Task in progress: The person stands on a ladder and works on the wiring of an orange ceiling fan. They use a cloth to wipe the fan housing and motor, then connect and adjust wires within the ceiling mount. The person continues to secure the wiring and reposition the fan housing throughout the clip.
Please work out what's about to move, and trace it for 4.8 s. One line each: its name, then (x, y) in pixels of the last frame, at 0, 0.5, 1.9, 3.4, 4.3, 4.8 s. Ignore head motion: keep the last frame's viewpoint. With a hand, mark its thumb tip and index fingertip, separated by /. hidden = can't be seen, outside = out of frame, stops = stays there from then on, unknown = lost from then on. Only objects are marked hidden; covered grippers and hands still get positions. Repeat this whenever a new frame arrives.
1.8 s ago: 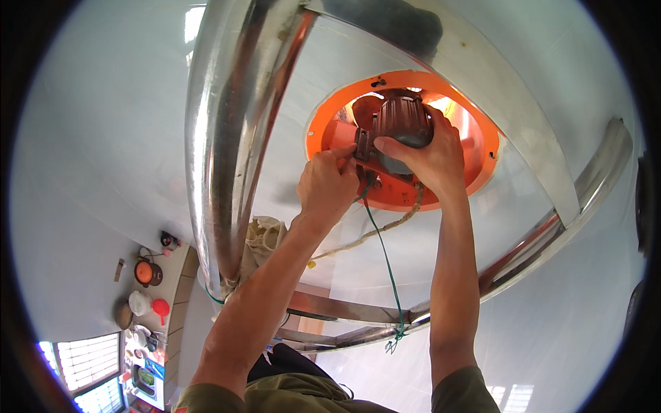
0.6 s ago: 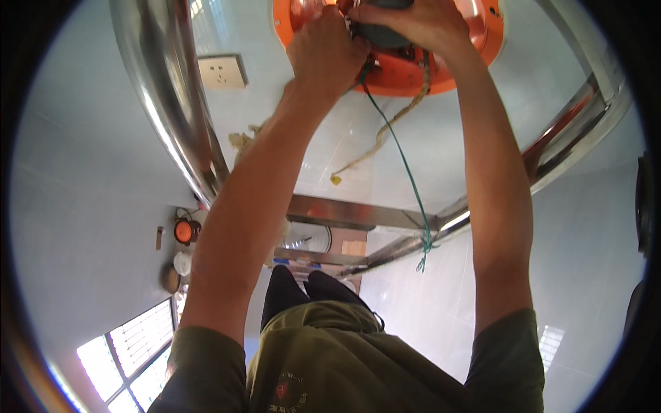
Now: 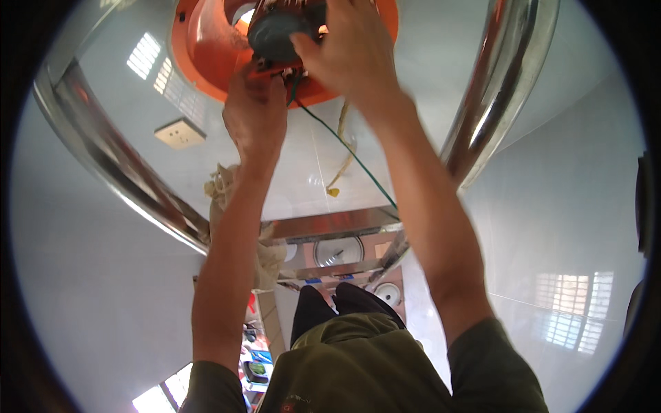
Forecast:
beige power cord with yellow plug: (348, 150) (348, 150) (345, 126) (345, 132) (338, 131) (338, 133)
left hand: (279, 77)/(263, 67) (320, 67)/(315, 55) (324, 56)/(324, 56) (323, 52)/(318, 52) (269, 75)/(242, 48) (284, 63)/(268, 55)
right hand: (300, 28)/outside (343, 76)/(359, 50) (336, 67)/(328, 64) (340, 66)/(331, 52) (342, 64)/(341, 52) (340, 60)/(339, 53)

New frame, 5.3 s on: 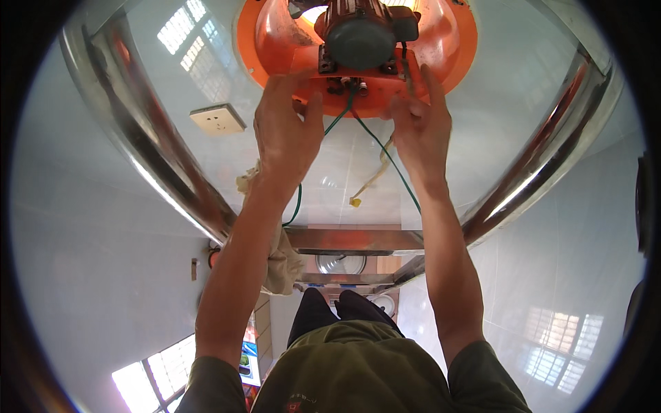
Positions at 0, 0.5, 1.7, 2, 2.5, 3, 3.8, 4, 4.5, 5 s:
left hand: (319, 95)/(311, 70) (335, 95)/(333, 94) (333, 101)/(329, 99) (334, 102)/(335, 105) (339, 105)/(342, 106) (331, 100)/(332, 103) (329, 117)/(321, 115) (344, 128)/(340, 117) (348, 133)/(344, 123) (358, 151)/(355, 145)
right hand: (395, 97)/(403, 71) (370, 110)/(366, 100) (371, 110)/(366, 96) (373, 111)/(369, 96) (375, 113)/(371, 94) (372, 115)/(368, 97) (375, 113)/(371, 95) (354, 119)/(342, 103) (333, 38)/(330, 34) (329, 26)/(327, 29)

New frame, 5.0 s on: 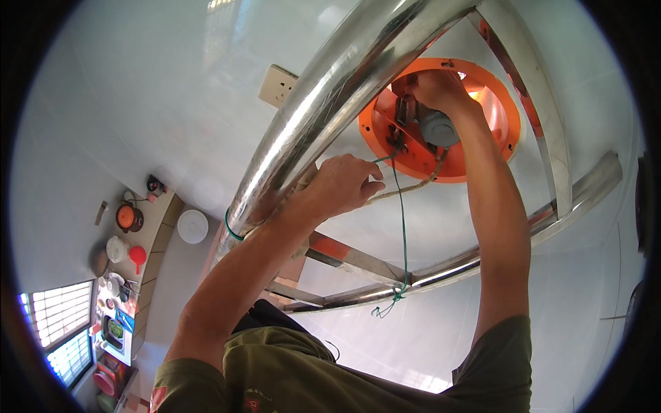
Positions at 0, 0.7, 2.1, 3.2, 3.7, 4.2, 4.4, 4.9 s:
left hand: (379, 188)/(375, 181) (375, 186)/(371, 181) (382, 179)/(382, 171) (391, 111)/(398, 110) (413, 126)/(410, 117) (414, 129)/(402, 126) (416, 132)/(400, 131) (412, 138)/(402, 127)

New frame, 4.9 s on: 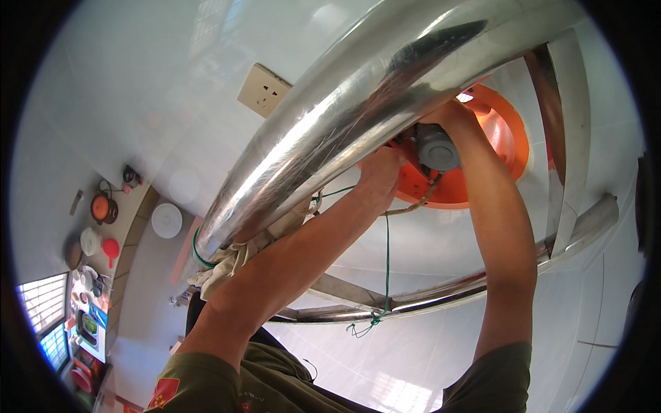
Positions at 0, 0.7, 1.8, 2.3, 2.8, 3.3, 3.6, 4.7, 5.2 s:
left hand: (404, 156)/(395, 143) (403, 155)/(400, 136) (401, 154)/(393, 134) (407, 153)/(395, 139) (410, 153)/(399, 141) (385, 126)/(393, 122) (388, 128)/(393, 124) (367, 143)/(375, 135) (337, 172)/(346, 165)
right hand: (408, 103)/(398, 100) (408, 98)/(397, 95) (403, 102)/(395, 97) (399, 103)/(397, 93) (402, 95)/(393, 87) (403, 97)/(393, 92) (404, 102)/(394, 94) (409, 188)/(409, 184) (389, 160)/(388, 153)

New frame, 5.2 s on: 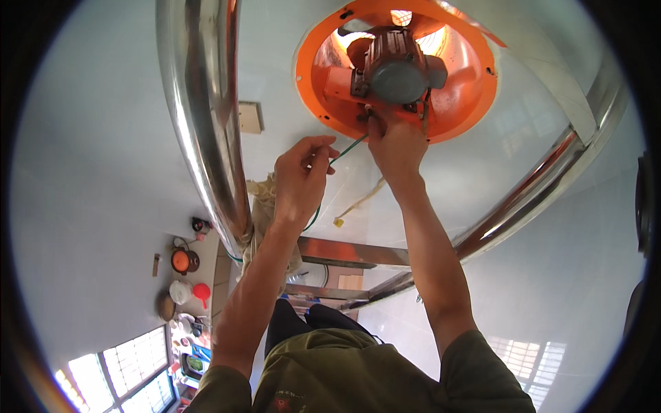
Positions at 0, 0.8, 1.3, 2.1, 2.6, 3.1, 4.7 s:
left hand: (324, 151)/(333, 142) (347, 132)/(362, 113) (366, 119)/(356, 113) (366, 110)/(353, 120) (364, 110)/(355, 110) (362, 111)/(357, 110) (341, 110)/(339, 111)
right hand: (376, 118)/(375, 113) (382, 128)/(382, 117) (380, 128)/(382, 119) (380, 127)/(379, 119) (376, 133)/(376, 130) (363, 138)/(362, 135) (365, 136)/(365, 134)

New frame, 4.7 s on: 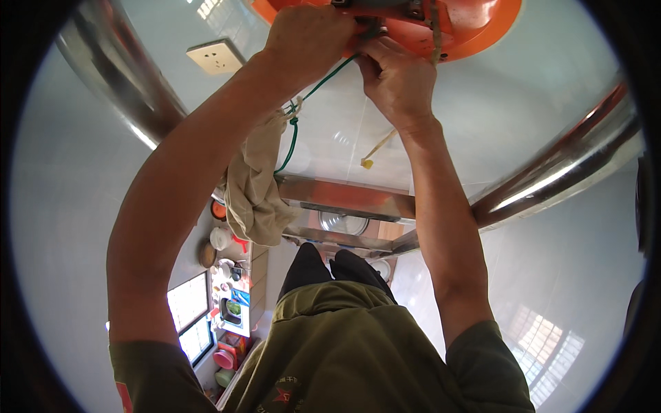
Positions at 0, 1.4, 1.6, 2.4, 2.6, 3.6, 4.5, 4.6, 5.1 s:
beige power cord with yellow plug: (391, 134) (391, 134) (391, 134) (391, 134) (391, 134) (391, 134) (409, 105) (409, 102) (391, 127)
left hand: (332, 30)/(330, 32) (347, 38)/(347, 38) (343, 38)/(344, 36) (345, 40)/(337, 40) (347, 36)/(338, 36) (338, 47)/(341, 35) (349, 40)/(346, 34) (351, 40)/(344, 37) (352, 49)/(346, 48)
right hand: (364, 56)/(362, 53) (363, 59)/(361, 54) (363, 60)/(360, 54) (363, 63)/(363, 58) (364, 62)/(361, 56) (393, 34)/(392, 29) (446, 27)/(453, 20) (449, 19)/(453, 11) (438, 4)/outside

